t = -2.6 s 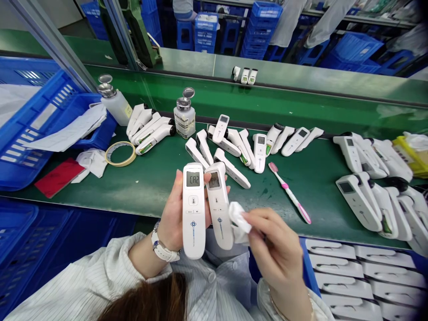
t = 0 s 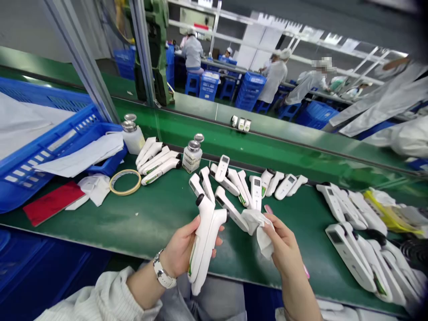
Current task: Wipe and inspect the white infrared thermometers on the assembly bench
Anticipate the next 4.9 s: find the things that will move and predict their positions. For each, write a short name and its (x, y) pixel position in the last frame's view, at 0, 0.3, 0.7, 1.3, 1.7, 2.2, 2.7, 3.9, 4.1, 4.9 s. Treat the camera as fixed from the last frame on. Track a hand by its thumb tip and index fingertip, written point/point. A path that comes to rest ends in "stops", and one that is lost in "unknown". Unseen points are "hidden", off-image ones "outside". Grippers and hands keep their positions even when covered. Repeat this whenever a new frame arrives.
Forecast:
pair of white infrared thermometers: (205, 243) (200, 230) (196, 227) (193, 229) stops
white wiping cloth: (258, 229) (218, 170) (200, 149) (197, 148) (203, 203) (200, 205) (199, 205) (199, 207) (199, 206) (211, 182)
left hand: (201, 216)/(220, 222) (196, 208)/(215, 218) (193, 204)/(211, 211) (189, 206)/(207, 206) (189, 206)/(206, 208) (189, 206)/(203, 209) (189, 206)/(203, 209) (189, 206)/(203, 209) (189, 206)/(202, 208) (189, 204)/(208, 206)
right hand: (262, 222)/(256, 216) (220, 159)/(218, 157) (193, 143)/(195, 139) (193, 142)/(193, 143) (205, 202)/(200, 199) (203, 217)/(199, 215) (202, 215)/(199, 216) (200, 218)/(199, 220) (200, 219)/(199, 220) (213, 183)/(211, 182)

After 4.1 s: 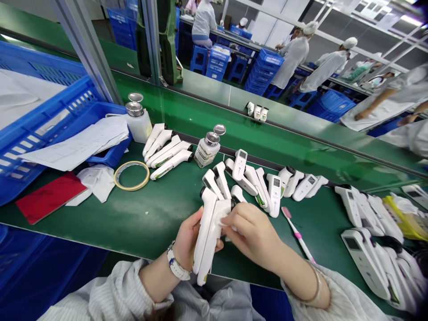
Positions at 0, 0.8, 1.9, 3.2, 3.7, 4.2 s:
pair of white infrared thermometers: (209, 235) (211, 236) (212, 237) (214, 240) stops
white wiping cloth: (223, 216) (239, 188) (212, 199) (219, 221) (217, 228) (220, 211)
left hand: (206, 209)/(223, 214) (207, 208)/(229, 212) (207, 209)/(225, 214) (211, 213)/(222, 223) stops
right hand: (224, 230)/(222, 230) (242, 190)/(239, 188) (217, 190)/(216, 192) (220, 217)/(221, 222) (221, 220)/(221, 226) (223, 220)/(222, 225)

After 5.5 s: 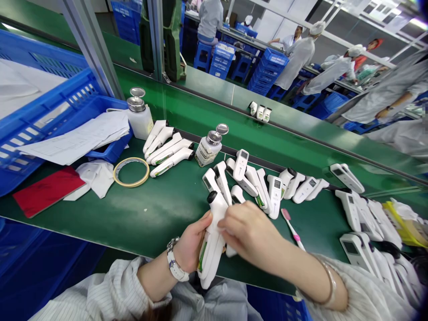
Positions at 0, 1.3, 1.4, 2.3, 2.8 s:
white wiping cloth: (220, 223) (222, 221) (236, 206) (228, 221) (239, 222)
left hand: (213, 215)/(222, 222) (213, 215)/(223, 220) (212, 213)/(225, 214) (216, 218)/(226, 210) (219, 222)/(232, 219)
right hand: (224, 222)/(223, 228) (225, 226)/(231, 237) (239, 213)/(240, 222) (230, 234)/(222, 233) (245, 217)/(241, 215)

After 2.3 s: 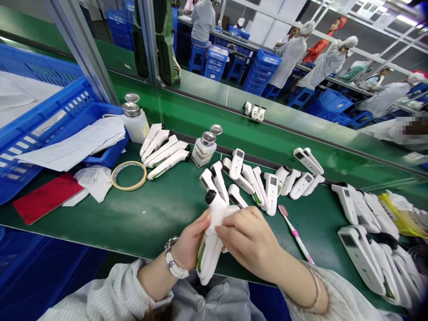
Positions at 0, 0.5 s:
white wiping cloth: (224, 218) (234, 219)
left hand: (212, 216)/(223, 208) (216, 220)/(228, 217)
right hand: (225, 231)/(218, 230) (240, 213)/(235, 211)

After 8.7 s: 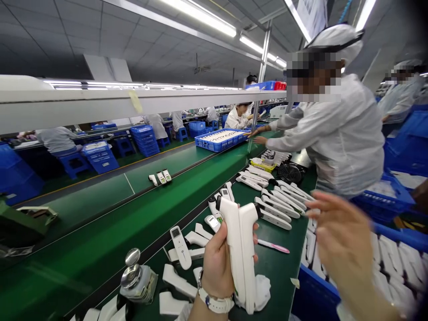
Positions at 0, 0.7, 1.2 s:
pair of white infrared thermometers: (241, 252) (238, 241) (238, 240)
left hand: (224, 218)/(238, 205) (222, 214)/(244, 213) (222, 215)/(243, 211)

